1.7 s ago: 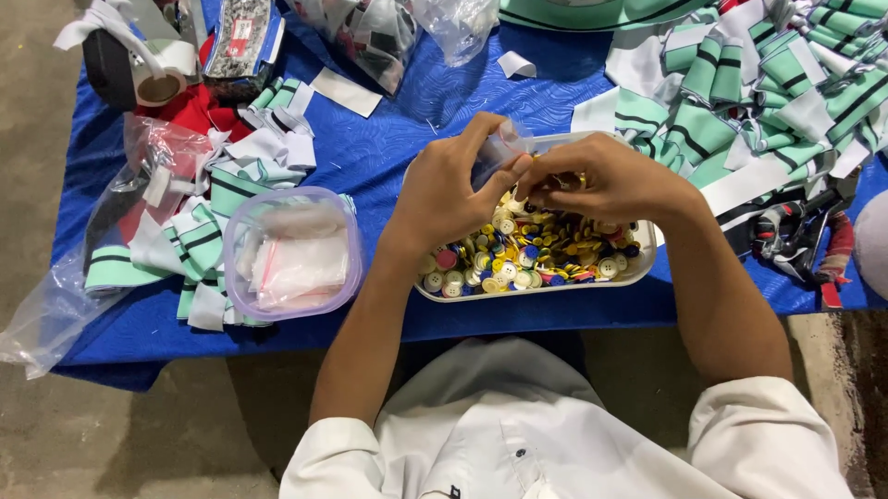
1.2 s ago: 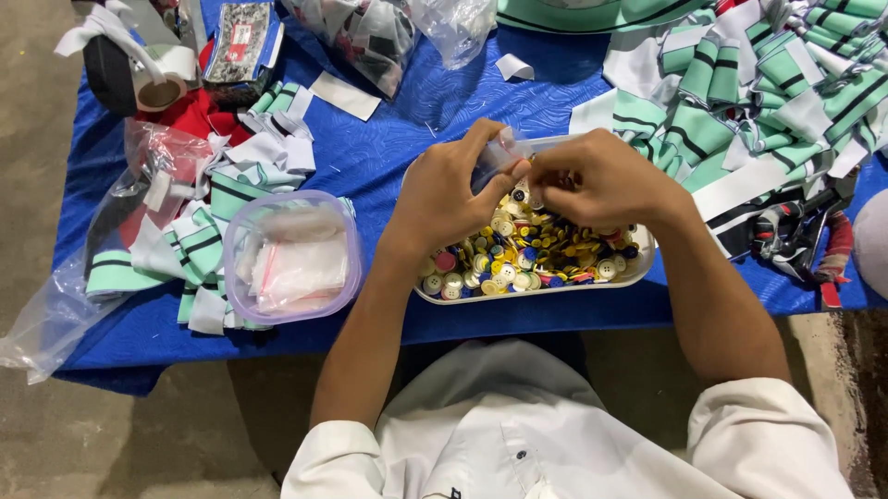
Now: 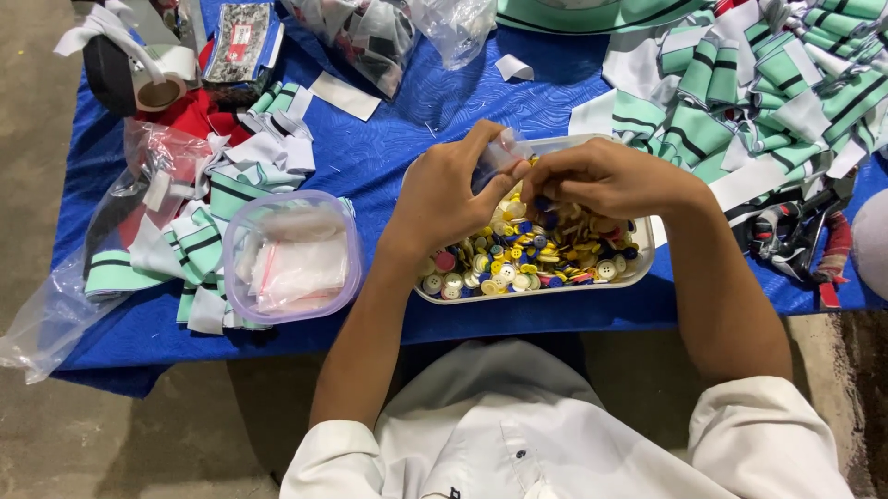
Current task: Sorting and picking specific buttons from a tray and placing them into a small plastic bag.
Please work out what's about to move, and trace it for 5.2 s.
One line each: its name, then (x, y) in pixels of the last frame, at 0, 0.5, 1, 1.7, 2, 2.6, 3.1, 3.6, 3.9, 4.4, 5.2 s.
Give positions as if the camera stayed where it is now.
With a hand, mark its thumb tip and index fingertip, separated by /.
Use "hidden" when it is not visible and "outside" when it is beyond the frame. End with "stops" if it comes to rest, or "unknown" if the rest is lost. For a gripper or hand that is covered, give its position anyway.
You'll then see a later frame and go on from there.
small clear plastic zip bag: (497, 155) (496, 155) (503, 162) (513, 132) (512, 137) (516, 165) (509, 147) (505, 159) (501, 158) (498, 156) (509, 170)
left hand: (521, 174)/(509, 147) (522, 171)/(507, 145) (527, 179)/(503, 155) (527, 181)/(505, 113) (523, 173)/(519, 119) (504, 185)/(532, 153) (520, 178)/(520, 147) (528, 185)/(524, 143) (522, 178)/(524, 141) (520, 170)/(517, 142) (534, 199)/(520, 168)
right hand: (549, 189)/(525, 200) (540, 204)/(517, 192) (543, 155)/(540, 135) (532, 169)/(522, 169) (515, 268)/(498, 229) (530, 212)/(516, 206) (543, 160)/(519, 174) (523, 191)/(519, 196) (521, 200)/(514, 211) (534, 179)/(520, 186) (540, 164)/(539, 151)

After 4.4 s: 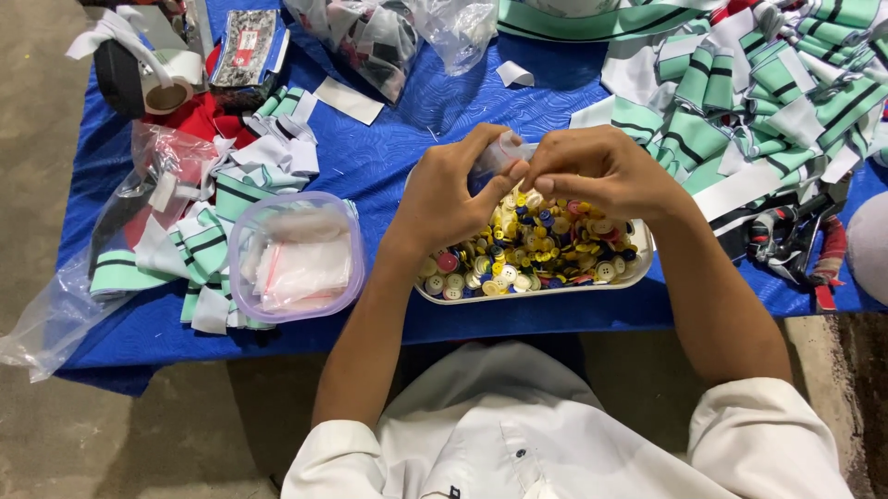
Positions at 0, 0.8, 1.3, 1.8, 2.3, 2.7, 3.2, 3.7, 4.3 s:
small clear plastic zip bag: (499, 158) (511, 172) (494, 149) stops
left hand: (522, 172)/(519, 145) (535, 200)/(521, 170) (522, 161)/(513, 140) (525, 165)/(515, 144) stops
right hand: (535, 180)/(521, 188) (541, 166)/(540, 154) (515, 218)/(503, 207) (522, 245)/(505, 232) (528, 194)/(505, 186) (520, 203)/(509, 193) (522, 180)/(516, 193) (535, 172)/(510, 173) (540, 195)/(504, 172)

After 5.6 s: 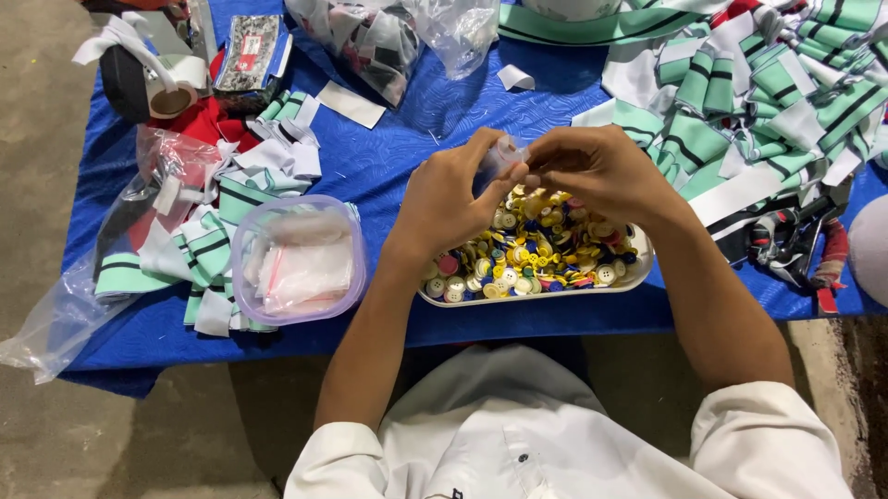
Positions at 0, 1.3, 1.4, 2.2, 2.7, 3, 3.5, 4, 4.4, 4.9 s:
small clear plastic zip bag: (498, 161) (489, 145) (488, 143) (503, 147) (502, 155) (501, 156) (501, 158) (501, 165) (511, 180) (490, 150)
left hand: (523, 172)/(512, 154) (504, 173)/(502, 117) (488, 180)/(500, 111) (516, 177)/(514, 117) (518, 182)/(513, 142) (518, 179)/(510, 145) (511, 185)/(512, 145) (521, 170)/(516, 156) (534, 203)/(519, 173) (531, 174)/(515, 126)
right hand: (532, 181)/(514, 163) (525, 186)/(512, 173) (518, 205)/(507, 192) (523, 208)/(510, 198) (527, 189)/(505, 189) (534, 198)/(509, 190) (526, 209)/(514, 203) (539, 164)/(524, 154) (538, 173)/(539, 159) (548, 147)/(530, 141)

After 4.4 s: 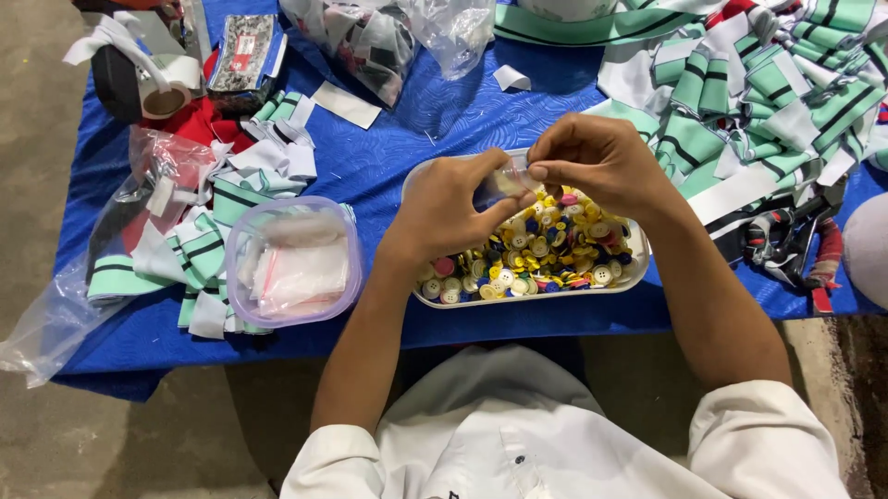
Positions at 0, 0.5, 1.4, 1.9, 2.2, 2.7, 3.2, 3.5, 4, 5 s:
small clear plastic zip bag: (506, 180) (486, 150) (480, 122) (488, 141) (485, 146) (492, 152) stops
left hand: (530, 203)/(515, 174) (526, 175)/(510, 126) (497, 155)/(485, 109) (508, 163)/(497, 114) (519, 167)/(501, 113) (517, 170)/(505, 125) (517, 171)/(510, 127) (518, 172)/(508, 125) (514, 173)/(505, 126) (517, 171)/(504, 134)
right hand: (534, 174)/(534, 160) (544, 147)/(525, 141) (520, 222)/(504, 219) (524, 189)/(509, 190) (530, 183)/(501, 172) (541, 212)/(515, 218) (545, 227)/(520, 238) (537, 198)/(509, 205) (535, 198)/(503, 188) (542, 204)/(526, 209)

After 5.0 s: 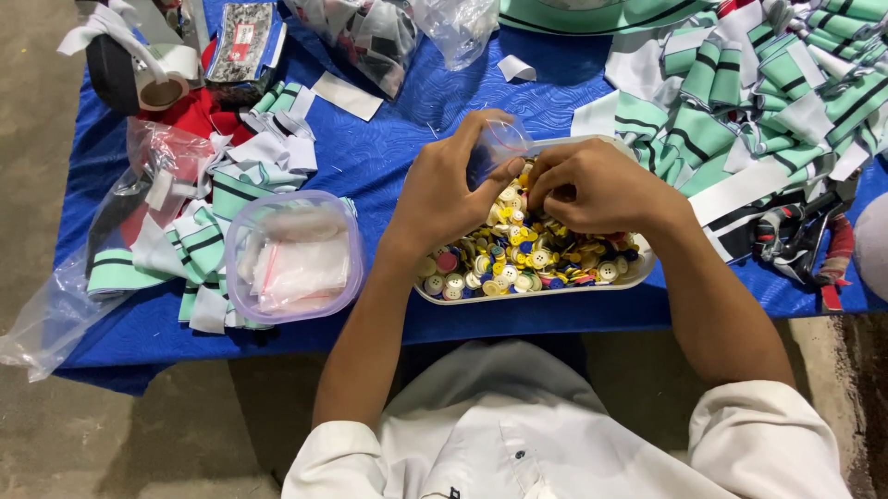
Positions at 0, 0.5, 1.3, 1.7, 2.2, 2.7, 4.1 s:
small clear plastic zip bag: (497, 147) (497, 149) (501, 155) (508, 163) (512, 173) (499, 151) (492, 142)
left hand: (523, 166)/(510, 128) (523, 164)/(510, 127) (530, 176)/(508, 144) (527, 190)/(504, 162) (531, 206)/(513, 168) (500, 187)/(510, 133) (525, 167)/(508, 116)
right hand: (547, 199)/(531, 204) (540, 210)/(530, 200) (539, 182)/(524, 182) (561, 147)/(538, 138) (551, 151)/(534, 131) (527, 197)/(512, 184) (529, 187)/(510, 184)

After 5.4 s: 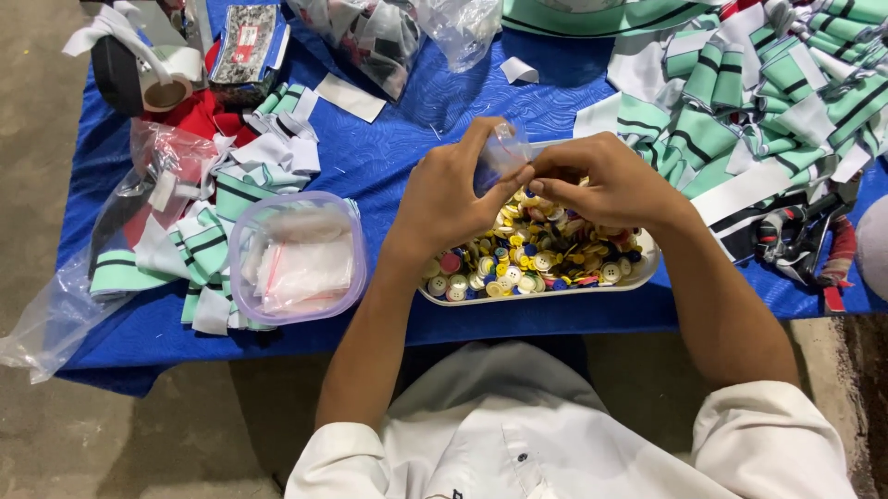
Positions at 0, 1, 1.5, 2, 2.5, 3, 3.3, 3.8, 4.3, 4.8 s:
small clear plastic zip bag: (501, 155) (489, 132) (486, 123) (486, 131) (490, 141) (508, 160) (515, 171) (509, 138) (499, 127) (498, 126)
left hand: (531, 175)/(513, 139) (517, 167)/(495, 95) (511, 156)/(491, 103) (511, 156)/(493, 103) (513, 166)/(499, 106) (528, 178)/(513, 148) (535, 198)/(526, 157) (517, 174)/(514, 132) (526, 171)/(504, 107) (509, 151)/(509, 104)
right hand: (534, 184)/(521, 184) (536, 175)/(518, 171) (513, 269)/(472, 268) (538, 219)/(514, 212) (535, 203)/(518, 201) (547, 159)/(538, 153) (546, 169)/(541, 158) (544, 160)/(527, 152) (518, 223)/(492, 210) (532, 257)/(505, 236)

